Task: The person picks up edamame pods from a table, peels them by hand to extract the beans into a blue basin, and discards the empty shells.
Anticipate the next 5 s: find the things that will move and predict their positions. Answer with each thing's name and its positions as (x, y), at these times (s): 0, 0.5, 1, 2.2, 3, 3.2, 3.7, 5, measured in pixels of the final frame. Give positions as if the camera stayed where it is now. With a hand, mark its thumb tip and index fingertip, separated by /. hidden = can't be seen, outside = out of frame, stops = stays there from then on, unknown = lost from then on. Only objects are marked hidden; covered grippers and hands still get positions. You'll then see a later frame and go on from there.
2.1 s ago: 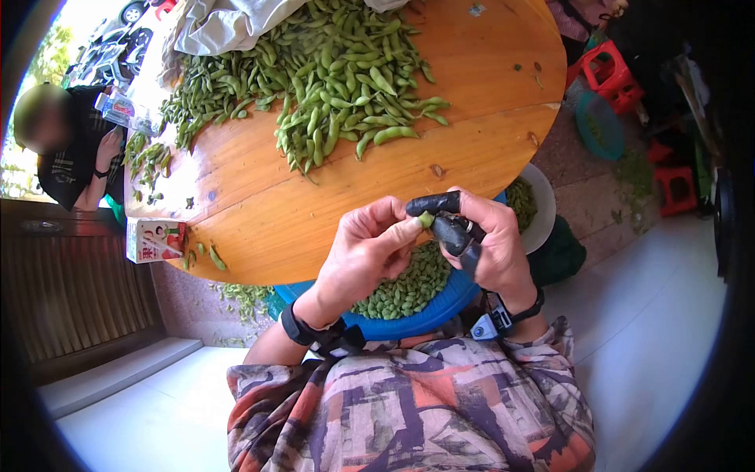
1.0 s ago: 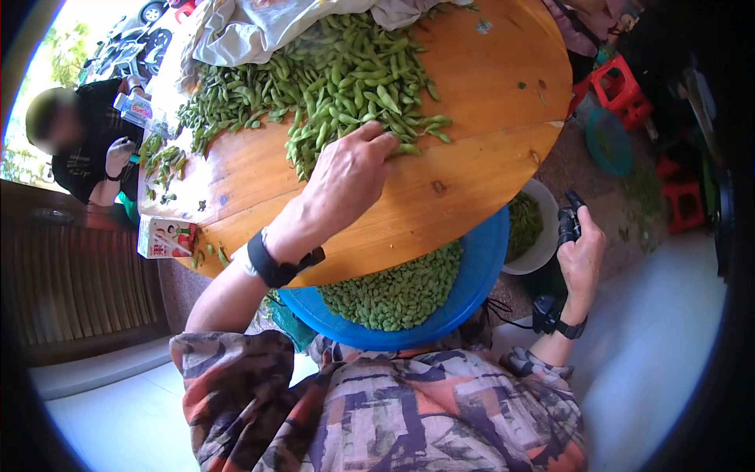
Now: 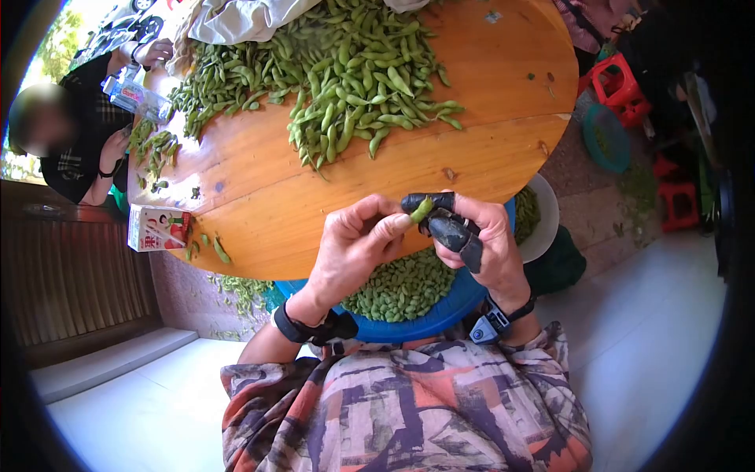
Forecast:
green edamame pod: (421, 211) (416, 222) (413, 206) (432, 234) (425, 262) (432, 254) (430, 247) hidden
left hand: (403, 215)/(402, 225) (425, 231)/(408, 210) (415, 224)/(418, 212) (421, 236)/(425, 238) (424, 241)/(429, 251) (424, 252)/(431, 252) (419, 251)/(430, 253) (376, 171)/(376, 157)
right hand: (446, 220)/(421, 212) (439, 243)/(425, 228) (444, 226)/(430, 205) (448, 232)/(436, 203) (445, 232)/(429, 207) (449, 238)/(436, 209) (444, 250)/(437, 210) (575, 226)/(577, 201)

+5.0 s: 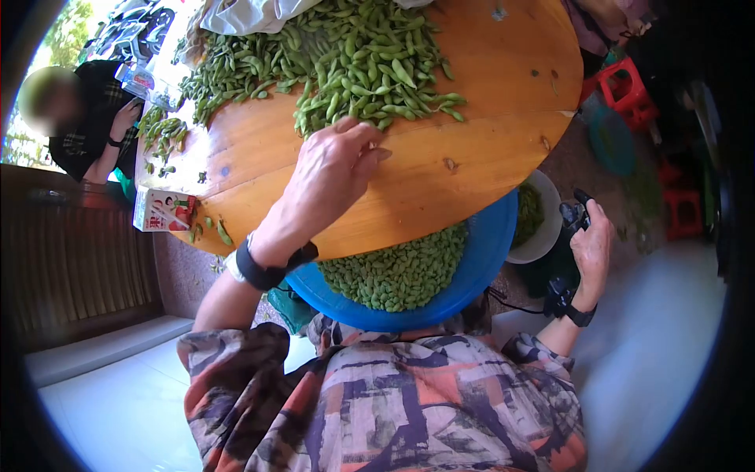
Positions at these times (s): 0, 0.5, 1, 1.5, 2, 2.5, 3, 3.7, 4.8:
green edamame pod: hidden (413, 173) (422, 209) (422, 214) (427, 221) (428, 214) (439, 215) (441, 221) (554, 196)
left hand: (378, 157)/(378, 143) (404, 184)/(406, 181) (411, 216)/(415, 216) (408, 223)/(411, 220) (433, 221)/(426, 229) (422, 227)/(437, 213) (427, 223)/(423, 230) (433, 235)/(417, 225) (411, 283)/(427, 276)
right hand: (577, 222)/(579, 197) (488, 208)/(471, 186) (441, 225)/(425, 197) (440, 229)/(427, 202) (454, 237)/(439, 213) (452, 229)/(442, 203) (461, 230)/(431, 211) (451, 237)/(435, 228) (574, 223)/(569, 199)

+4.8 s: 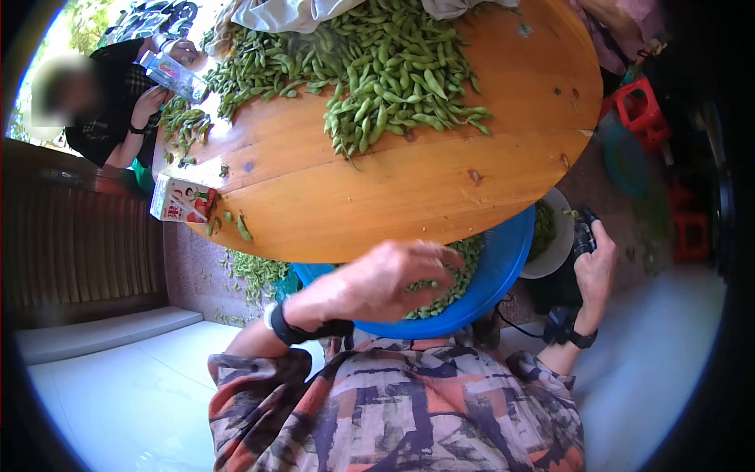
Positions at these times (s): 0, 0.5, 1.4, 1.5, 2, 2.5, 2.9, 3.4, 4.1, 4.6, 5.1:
green edamame pod: hidden (364, 139) (441, 210) (442, 211) (452, 200) (449, 201) (452, 194) (459, 201) (456, 206) (449, 199) (462, 200)
left hand: (433, 291)/(449, 285) (370, 144)/(365, 131) (424, 227)/(427, 225) (421, 230)/(427, 226) (299, 114)/(304, 75) (299, 160)/(289, 129) (349, 145)/(350, 115) (445, 206)/(451, 207) (453, 215)/(446, 204) (442, 215)/(455, 196) (451, 216)/(456, 218)
right hand: (588, 241)/(585, 218) (547, 220)/(540, 189) (460, 228)/(441, 210) (461, 218)/(441, 206) (482, 196)/(457, 182) (480, 202)/(452, 184) (480, 197)/(456, 176) (483, 207)/(462, 190) (475, 224)/(469, 213) (467, 222)/(468, 193) (487, 215)/(471, 187)

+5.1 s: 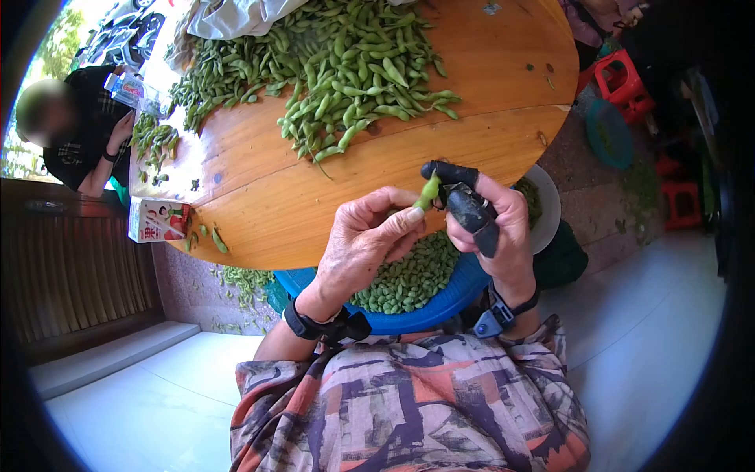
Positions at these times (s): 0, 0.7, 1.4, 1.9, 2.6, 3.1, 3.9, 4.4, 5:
green edamame pod: (428, 192) (434, 202) (412, 205) hidden hidden hidden hidden hidden hidden
green edamame pod: (328, 152) (328, 152) (328, 152) (356, 167) (405, 195) (413, 214) (419, 213) (414, 211) hidden
left hand: (418, 210)/(425, 211) (414, 211)/(408, 225) (405, 216)/(417, 192) (337, 187)/(345, 174) (394, 208)/(400, 201) (399, 217)/(401, 223) (410, 211)/(415, 231) (409, 216)/(424, 207) (364, 180)/(367, 168)
right hand: (455, 205)/(437, 177) (454, 209)/(423, 206) (442, 232)/(433, 213) (583, 230)/(583, 194) (441, 211)/(420, 181) (439, 216)/(412, 201) (437, 230)/(427, 215) (441, 231)/(437, 214) (586, 220)/(583, 198)

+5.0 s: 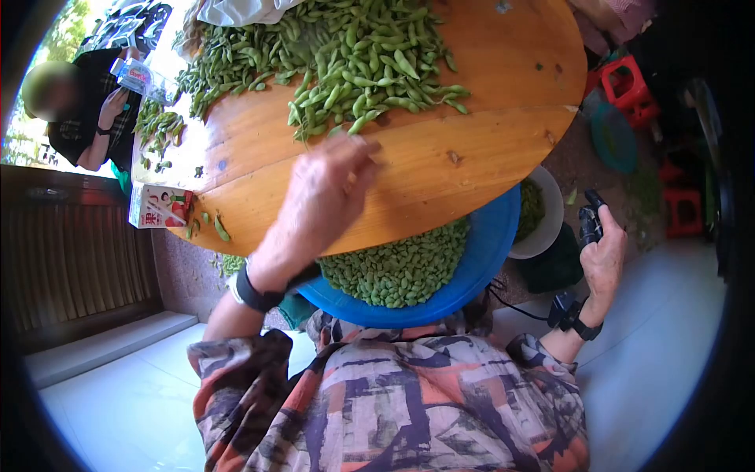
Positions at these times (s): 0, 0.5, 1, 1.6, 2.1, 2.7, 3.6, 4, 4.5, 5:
green edamame pod: (361, 122) (413, 156) (435, 197) (443, 211) (431, 219) (440, 210) (435, 226) (433, 257) (428, 218) (424, 217)
left hand: (373, 170)/(377, 157) (398, 174)/(397, 163) (419, 209)/(412, 208) (437, 223)/(433, 233) (416, 209)/(427, 235) (423, 224)/(441, 212) (438, 226)/(433, 225) (434, 244)/(427, 237) (432, 234)/(426, 213) (419, 223)/(432, 207)
right hand: (591, 220)/(589, 198) (494, 207)/(471, 177) (451, 215)/(432, 206) (463, 217)/(442, 218) (457, 237)/(441, 234) (461, 228)/(452, 210) (457, 245)/(457, 234) (454, 264)/(452, 250) (460, 247)/(451, 227) (451, 243)/(449, 224)

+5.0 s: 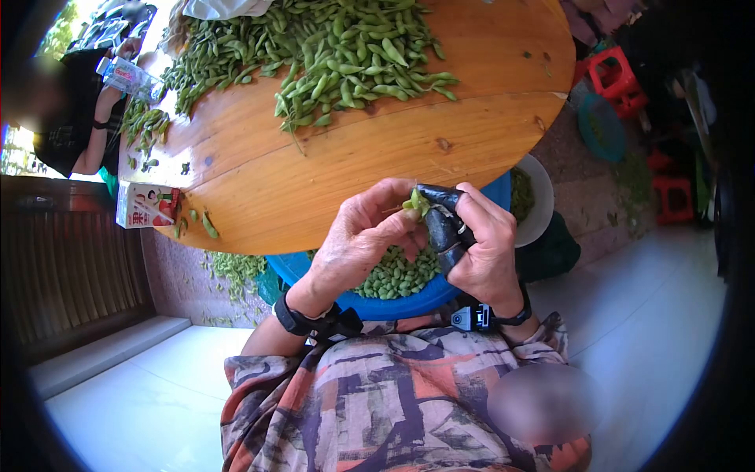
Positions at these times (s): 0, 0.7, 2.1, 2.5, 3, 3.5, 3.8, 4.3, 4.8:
green edamame pod: hidden hidden (435, 188) (426, 186) (437, 181) (434, 184) (439, 187) (422, 187) (544, 177)
left hand: (411, 210)/(424, 194) (439, 76)/(438, 70) (424, 188)/(424, 190) (428, 197)/(418, 195) (430, 192)/(437, 203) (422, 194)/(416, 202) (419, 194)/(417, 204) (419, 201)/(425, 205) (431, 267)/(433, 262)
right hand: (445, 230)/(442, 210) (586, 207)/(583, 181) (456, 198)/(433, 179) (445, 206)/(432, 185) (451, 196)/(444, 163) (449, 201)/(424, 184) (456, 204)/(430, 196) (444, 221)/(431, 196) (558, 192)/(546, 184)

